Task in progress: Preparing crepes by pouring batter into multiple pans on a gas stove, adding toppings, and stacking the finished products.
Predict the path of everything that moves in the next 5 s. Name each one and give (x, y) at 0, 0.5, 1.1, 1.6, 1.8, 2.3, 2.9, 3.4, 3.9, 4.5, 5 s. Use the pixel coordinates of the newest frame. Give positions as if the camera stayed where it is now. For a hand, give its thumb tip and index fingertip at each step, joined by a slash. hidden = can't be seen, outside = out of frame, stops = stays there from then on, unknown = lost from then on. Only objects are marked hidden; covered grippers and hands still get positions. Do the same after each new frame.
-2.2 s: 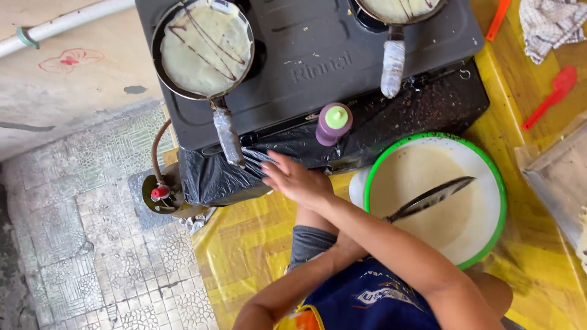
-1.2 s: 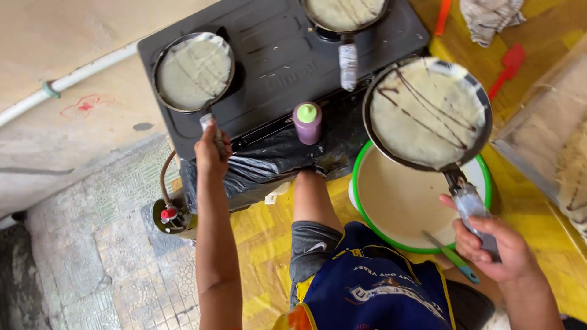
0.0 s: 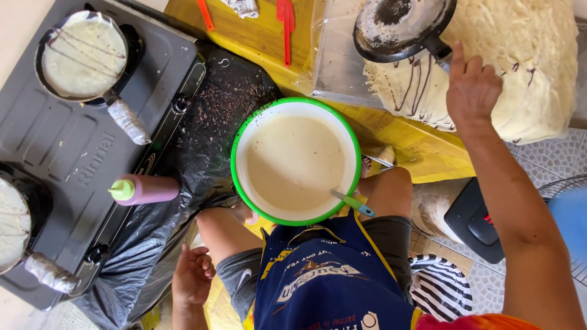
black frying pan with wrapped handle: (404, 23) (224, 73) (78, 272) (232, 190) (272, 182) (237, 180) (182, 193) (43, 254) (186, 188) (308, 159) (264, 162)
purple squeeze bottle with green cap: (147, 190) (147, 190) (147, 186) (284, 218) (309, 181) (312, 188) (228, 212) (159, 185) (145, 190) stops
ladle with green handle: (348, 200) (348, 200) (348, 200) (348, 200) (348, 200) (348, 200) (348, 200) (348, 200) (348, 200) (346, 197) (357, 168)
left hand: (184, 246)/(205, 252) (268, 223)/(255, 196) (172, 312)/(177, 319) (252, 258)/(254, 269) (280, 248)/(282, 252) (254, 254)/(254, 265) (225, 260)/(229, 266) (154, 298)/(159, 307) (218, 282)/(217, 294) (293, 241)/(287, 254) (252, 226)/(240, 242)
right hand: (470, 73)/(459, 42) (297, 154)/(310, 154) (148, 208)/(151, 158) (266, 238)/(267, 198) (295, 202)/(297, 164) (287, 198)/(299, 164) (197, 237)/(203, 196) (150, 208)/(147, 168) (210, 135)/(203, 124) (347, 206)/(356, 191) (390, 175)/(388, 176)

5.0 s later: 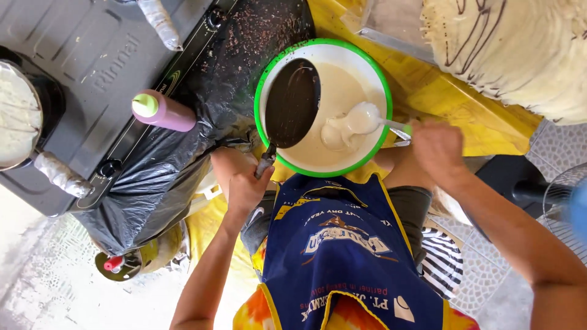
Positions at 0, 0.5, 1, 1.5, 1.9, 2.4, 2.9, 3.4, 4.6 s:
black frying pan with wrapped handle: (293, 104) (316, 98) (294, 90) (326, 61) (337, 110) (349, 98) (332, 104) (316, 107) (300, 100)
ladle with green handle: (390, 124) (370, 115) (364, 82) (365, 106) (379, 103) (409, 97) (403, 93) (363, 153) (369, 161)
left hand: (271, 168)/(256, 183) (287, 150)/(284, 166) (274, 153)/(281, 170) (311, 136)/(315, 152) (310, 148)/(303, 164) (312, 166)/(307, 178) (298, 164)/(290, 175) (267, 170)/(253, 177) (279, 160)/(270, 165)
right hand: (423, 136)/(419, 137) (417, 145)/(410, 126) (414, 120)/(407, 97) (421, 143)/(410, 125) (413, 142)/(416, 121) (440, 144)/(446, 124) (432, 138)/(439, 118) (378, 162)/(376, 157) (174, 22)/(190, 23)

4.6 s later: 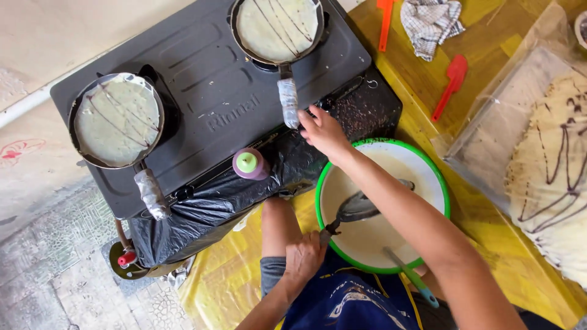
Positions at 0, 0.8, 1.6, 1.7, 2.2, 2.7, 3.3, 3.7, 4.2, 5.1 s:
black frying pan with wrapped handle: (371, 202) (282, 25) (279, 40) stops
black frying pan with wrapped handle: (278, 25) (484, 97) outside outside (233, 194) (202, 217) (387, 230) (373, 215) (91, 235) (367, 205)
purple squeeze bottle with green cap: (250, 165) (250, 165) (250, 165) (250, 165) (263, 167) (278, 169) (444, 292) (456, 266) (265, 166) (267, 163)
ladle with green handle: (405, 269) (405, 269) (405, 269) (405, 269) (405, 269) (405, 269) (405, 269) (405, 269) (405, 269) (455, 256)
left hand: (327, 242)/(317, 243) (287, 88)/(295, 101) (329, 217)/(333, 232) (340, 227)/(341, 236) (320, 288)/(315, 266) (243, 301)/(240, 296) (355, 289)/(347, 289) (342, 282)/(332, 285) (207, 302)/(202, 299) (326, 242)/(306, 241)
right hand: (302, 114)/(307, 109) (504, 223)/(479, 196) outside outside (312, 260)/(302, 269) (264, 177)/(286, 148) (413, 289)/(428, 252) (425, 260)/(447, 236) (255, 185)/(273, 150) (490, 288)/(491, 281)

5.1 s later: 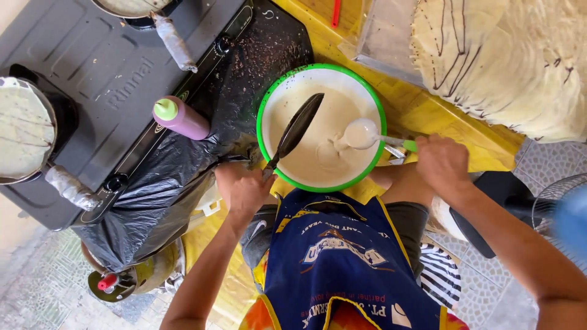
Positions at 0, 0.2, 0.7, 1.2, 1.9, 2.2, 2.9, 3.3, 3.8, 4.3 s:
black frying pan with wrapped handle: (299, 126) (301, 118) (285, 101) (293, 86) (333, 127) (335, 116) (314, 119) (318, 119) (318, 130) (316, 125)
ladle with green handle: (390, 140) (382, 141) (363, 99) (357, 106) (367, 117) (391, 111) (402, 112) (363, 170) (358, 178) (362, 180)
left hand: (275, 176)/(258, 183) (281, 166)/(267, 177) (272, 152)/(271, 167) (301, 166)/(299, 172) (308, 173)/(298, 183) (310, 186)/(305, 192) (292, 181)/(280, 184) (276, 183)/(261, 185) (271, 179)/(269, 181) (285, 183)/(284, 188)
right hand: (424, 154)/(425, 149) (423, 162)/(421, 149) (411, 133)/(400, 116) (419, 141)/(399, 123) (403, 154)/(401, 132) (432, 155)/(431, 135) (430, 153)/(432, 135) (380, 183)/(374, 174) (369, 185)/(365, 180) (241, 198)/(235, 190)

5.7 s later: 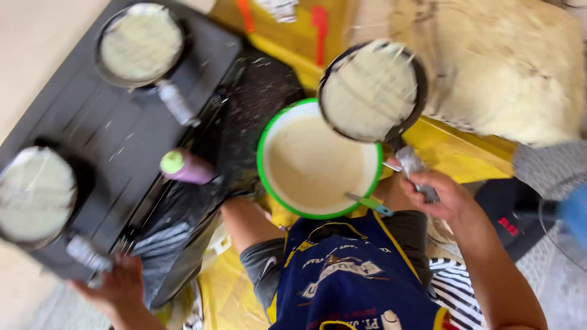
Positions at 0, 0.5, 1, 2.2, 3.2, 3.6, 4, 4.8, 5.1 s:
black frying pan with wrapped handle: (371, 91) (440, 37) (237, 110) (299, 177) (45, 292) (260, 172) (284, 160) (282, 142) (282, 145)
purple squeeze bottle with green cap: (188, 167) (188, 167) (188, 167) (340, 171) (185, 173) stops
ladle with green handle: (365, 202) (365, 202) (365, 202) (365, 202) (365, 202) (361, 198) (372, 160) (342, 144) (335, 132)
left hand: (74, 276)/(112, 253) (188, 246)/(225, 247) (311, 208)/(294, 185) (305, 238)/(301, 249) (185, 319)/(187, 316) (274, 242)/(269, 259) (279, 220)/(269, 234) (275, 191)/(273, 207) (274, 203)/(284, 217)
right hand: (411, 176)/(392, 163) (480, 108)/(485, 80) (319, 173)/(316, 187) (328, 190)/(329, 156) (186, 195)/(187, 155) (369, 204)/(374, 202) (397, 168)/(397, 166) (396, 166)/(380, 151) (390, 155)/(373, 138)

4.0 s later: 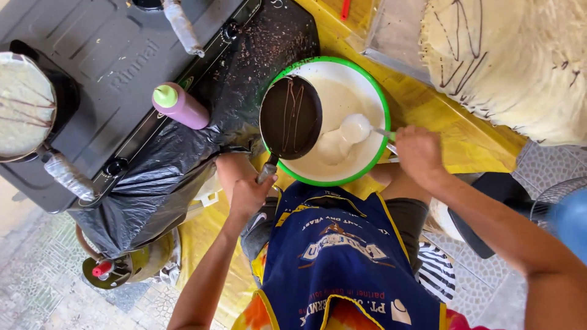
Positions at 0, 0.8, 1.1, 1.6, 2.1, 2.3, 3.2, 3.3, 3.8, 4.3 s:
black frying pan with wrapped handle: (291, 117) (293, 96) (292, 100) (314, 79) (331, 121) (339, 109) (359, 111) (356, 107) (316, 103) (332, 113)
ladle with green handle: (382, 132) (361, 104) (359, 86) (351, 115) (357, 118) (386, 102) (394, 95) (382, 108) (402, 106) (362, 165)
left hand: (276, 178)/(263, 192) (277, 147)/(272, 164) (274, 160)/(281, 176) (299, 149)/(303, 164) (304, 158)/(293, 170) (306, 167)/(298, 177) (323, 183)/(319, 188) (321, 181)/(316, 185) (286, 169)/(274, 175) (284, 162)/(266, 162)
right hand: (406, 145)/(406, 143) (411, 138)/(399, 118) (410, 124)/(398, 101) (409, 145)/(390, 126) (391, 152)/(387, 131) (414, 148)/(415, 123) (439, 144)/(430, 119) (434, 151)/(422, 128) (426, 150)/(434, 129) (381, 180)/(373, 171)

